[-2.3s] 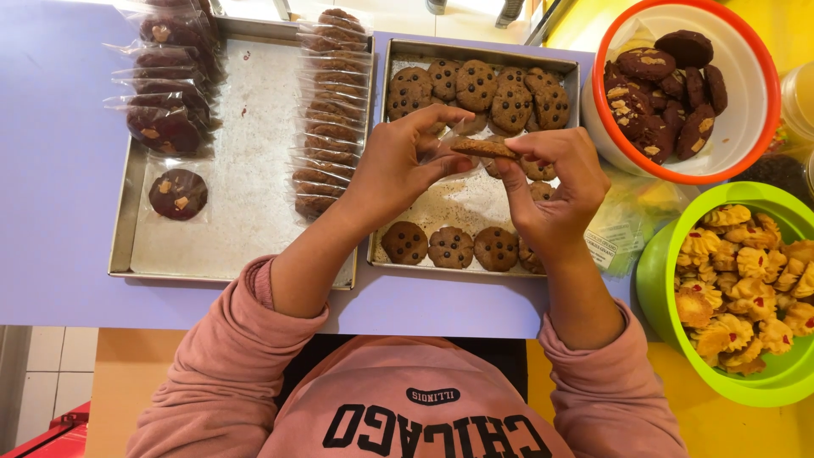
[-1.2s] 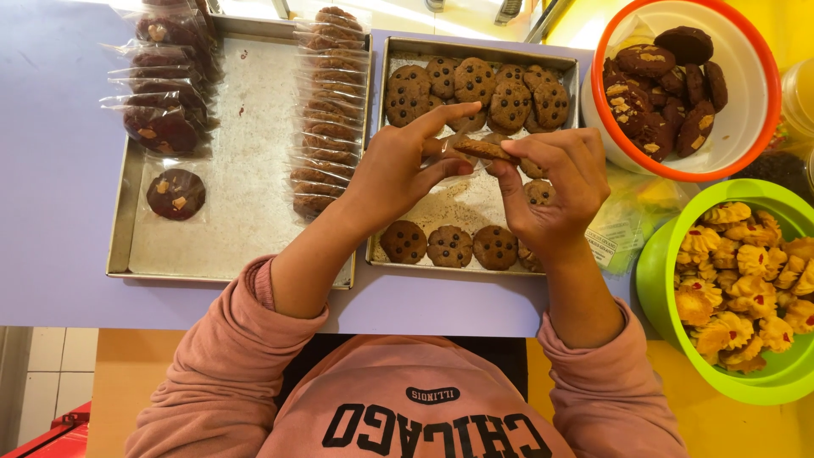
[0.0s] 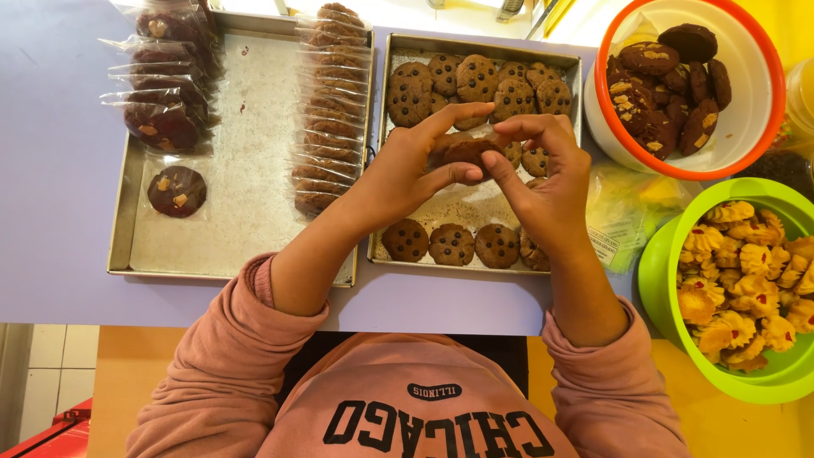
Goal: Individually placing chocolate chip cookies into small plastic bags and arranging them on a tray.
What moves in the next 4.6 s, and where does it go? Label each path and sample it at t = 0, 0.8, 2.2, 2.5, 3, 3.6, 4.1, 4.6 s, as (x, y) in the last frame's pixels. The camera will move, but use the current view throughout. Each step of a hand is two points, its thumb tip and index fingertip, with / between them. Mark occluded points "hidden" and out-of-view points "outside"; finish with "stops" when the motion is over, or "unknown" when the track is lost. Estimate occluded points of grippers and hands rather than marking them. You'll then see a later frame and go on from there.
chocolate chip cookie: (466, 151) (448, 171) (456, 147) (470, 150) (495, 140) (478, 142) (489, 137) (488, 137)
small clear plastic bag: (460, 148) (450, 150) (454, 126) (471, 127) (497, 124) (477, 134) (487, 133) (488, 139)
left hand: (487, 171)/(495, 106) (468, 141)/(463, 110) (452, 121)/(438, 125) (461, 118)/(473, 118) (472, 132)/(469, 115) (465, 125)/(456, 131) (472, 131)/(458, 134) (471, 137)/(445, 153)
right hand: (485, 149)/(498, 132) (461, 158)/(470, 133) (446, 168)/(464, 123) (453, 161)/(472, 118) (485, 142)/(480, 121) (498, 133)/(492, 127) (520, 133)/(494, 137) (524, 137)/(511, 157)

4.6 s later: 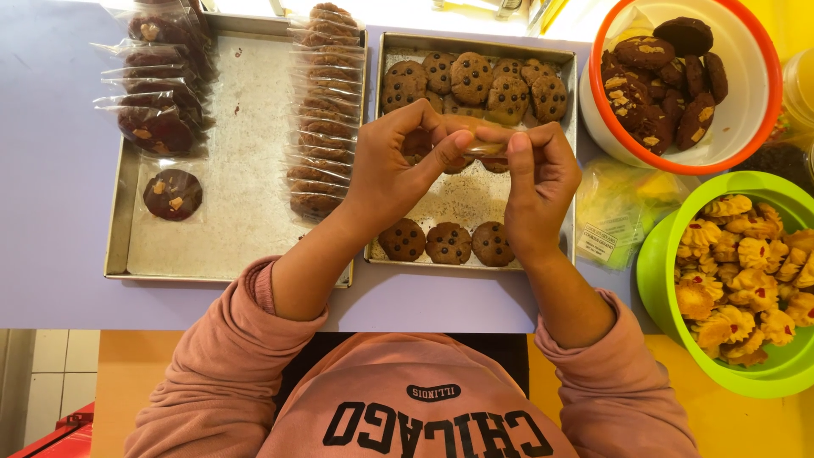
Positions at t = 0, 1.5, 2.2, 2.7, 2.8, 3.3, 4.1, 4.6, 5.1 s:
chocolate chip cookie: (481, 135) (481, 142) (484, 140) (486, 139) (486, 138) (489, 134) (485, 136) (490, 122) (509, 127)
small clear plastic bag: (481, 137) (482, 142) (485, 140) (486, 139) (486, 139) (489, 134) (485, 136) (493, 122) (504, 128)
left hand: (463, 135)/(438, 152) (455, 142)/(435, 162) (452, 141)/(433, 161) (457, 141)/(434, 159) (457, 142)/(436, 157) (449, 141)/(455, 133) (471, 143)/(478, 115) (466, 138)/(459, 140) (472, 143)/(456, 156)
right hand: (516, 134)/(505, 155) (509, 155)/(522, 193) (512, 155)/(525, 193) (515, 154)/(526, 188) (514, 153)/(524, 186) (518, 146)/(534, 152) (487, 148)/(515, 124) (497, 143)/(514, 127) (503, 142)/(524, 136)

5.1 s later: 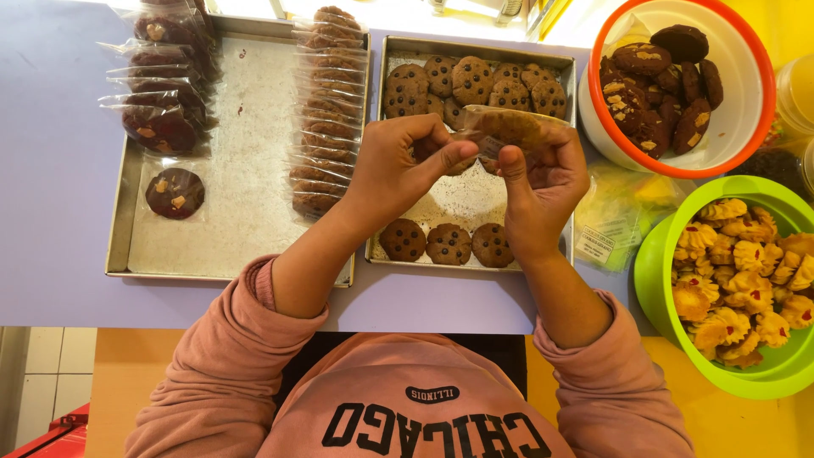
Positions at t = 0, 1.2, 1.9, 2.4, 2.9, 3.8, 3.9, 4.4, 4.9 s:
chocolate chip cookie: (511, 129) (321, 219) stops
small clear plastic bag: (506, 130) (318, 222) stops
small clear plastic bag with label: hidden hidden hidden hidden hidden (598, 194) (598, 196) (555, 205) (505, 215)
stack of clear plastic bags: (621, 216) (621, 216) (621, 216) (621, 216) (614, 200) (608, 199) (605, 202) (609, 210) (613, 219)
left hand: (475, 143)/(458, 156) (319, 231)/(284, 216) (468, 205)/(457, 182) (470, 185)/(465, 177) (471, 188)/(466, 181) (487, 198)/(463, 183) (489, 201)/(462, 185) (496, 210)/(479, 188) (498, 210)/(512, 172)
right hand: (505, 143)/(525, 137) (518, 134)/(550, 111) (596, 247)/(585, 193) (600, 222)/(589, 213) (608, 206)/(599, 182) (632, 199)/(622, 183) (639, 188)/(629, 176) (579, 171)/(581, 171) (517, 172)/(525, 168)

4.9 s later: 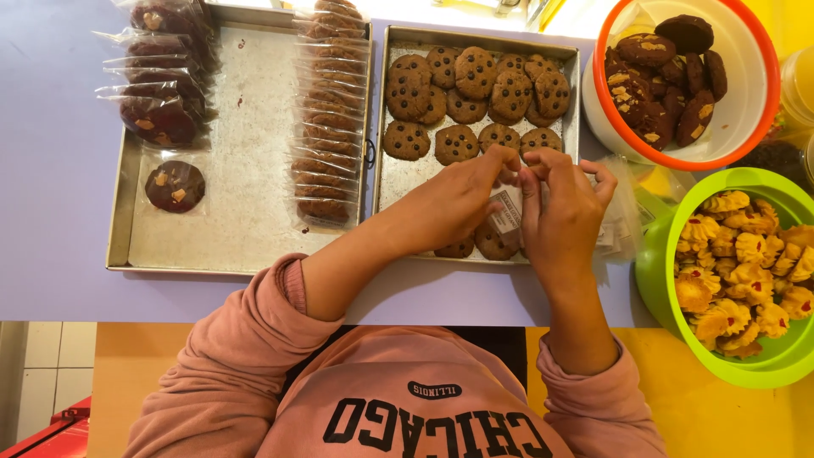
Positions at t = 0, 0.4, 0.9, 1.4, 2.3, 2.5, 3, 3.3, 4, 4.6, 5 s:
small clear plastic bag with label: (507, 207) (506, 172) (508, 120) (506, 147) (492, 160) (482, 160) (494, 160) (486, 158) (472, 153) (469, 145) (461, 169)
small clear plastic bag with label: hidden hidden hidden hidden hidden hidden (544, 135) (546, 136) (655, 78) (609, 204) (619, 197)
stack of clear plastic bags: (621, 210) (629, 203) (630, 197) (632, 189) stops
left hand: (501, 202)/(515, 164) (467, 158)/(492, 139) (469, 140)/(469, 117) (489, 143)/(490, 96) (486, 138)/(470, 128) (477, 128)/(460, 123) (509, 189)/(496, 169) (507, 195)/(495, 191) (483, 136)/(481, 110) (468, 118)/(480, 116) (482, 131)/(488, 119)
right hand: (519, 164)/(528, 160) (556, 175)/(574, 151) (587, 174)/(585, 155) (527, 141)/(562, 111) (462, 193)/(524, 137) (442, 208)/(470, 154) (568, 124)/(556, 120) (604, 112)/(591, 115) (676, 93)/(682, 104) (585, 235)/(596, 185) (475, 134)/(497, 97)

